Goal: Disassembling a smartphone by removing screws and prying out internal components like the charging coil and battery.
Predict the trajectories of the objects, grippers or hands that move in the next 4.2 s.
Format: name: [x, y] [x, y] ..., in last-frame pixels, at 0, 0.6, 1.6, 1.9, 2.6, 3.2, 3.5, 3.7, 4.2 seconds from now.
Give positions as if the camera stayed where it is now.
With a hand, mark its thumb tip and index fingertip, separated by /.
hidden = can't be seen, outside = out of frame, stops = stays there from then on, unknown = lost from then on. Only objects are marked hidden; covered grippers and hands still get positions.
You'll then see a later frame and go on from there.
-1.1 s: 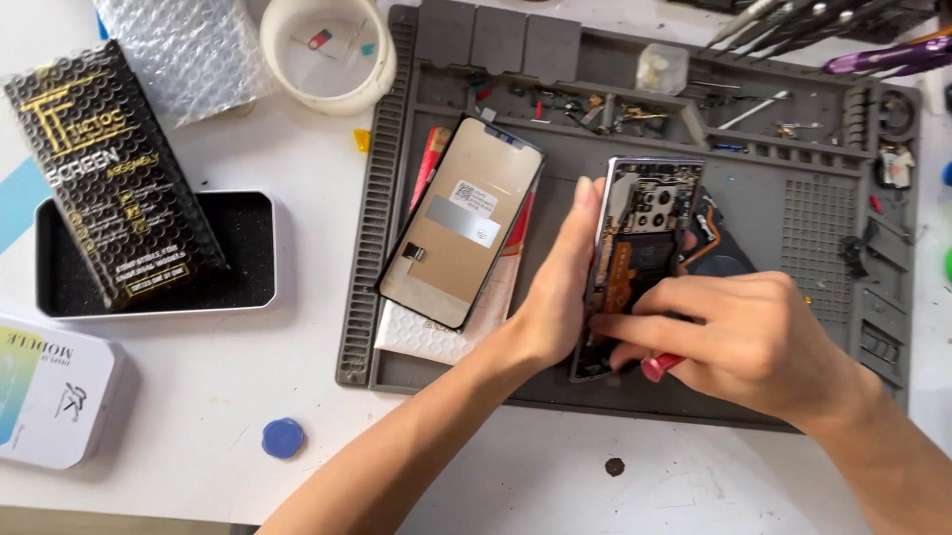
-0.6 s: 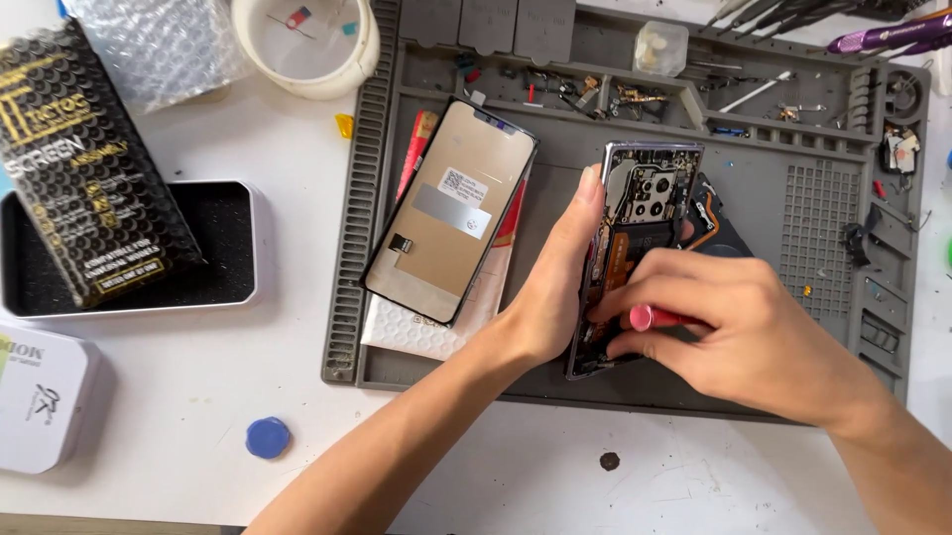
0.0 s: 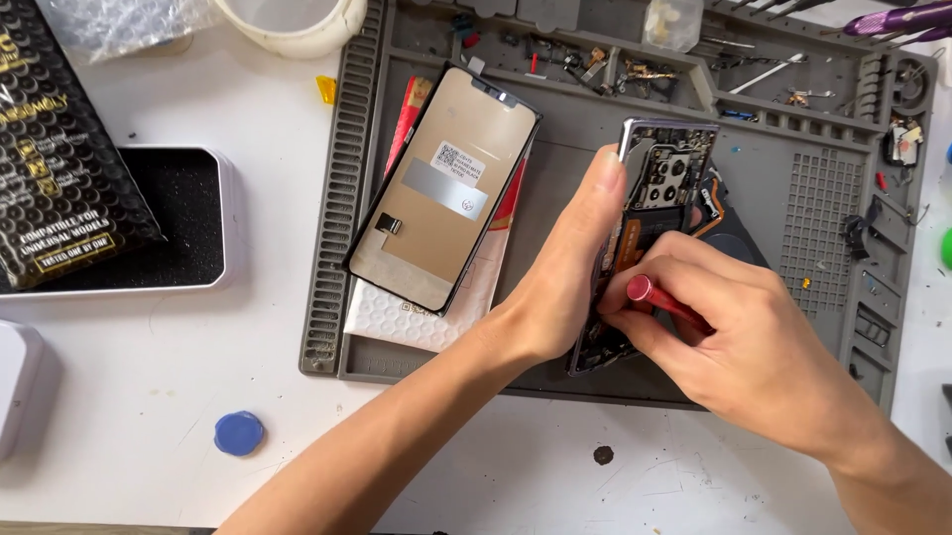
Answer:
opened smartphone with exposed internals: [646, 235] [642, 231] [656, 244] [662, 244] [648, 248] [640, 240] [638, 234] [639, 239] [631, 247]
red precision screwdriver: [663, 302] [688, 316] [664, 363] [657, 358] [654, 395] [654, 397] [662, 382] [811, 343] outside
left hand: [616, 156]/[681, 191] [590, 199]/[673, 159] [591, 186]/[674, 174] [600, 186]/[675, 176] [594, 186]/[671, 160] [572, 166]/[662, 173] [572, 141]/[686, 199] [569, 140]/[690, 203] [577, 141]/[693, 199]
right hand: [620, 315]/[615, 317] [643, 330]/[649, 321] [607, 381]/[630, 358] [605, 372]/[632, 353] [620, 364]/[650, 353] [609, 365]/[629, 340] [627, 390]/[630, 335] [843, 326]/[755, 290] outside

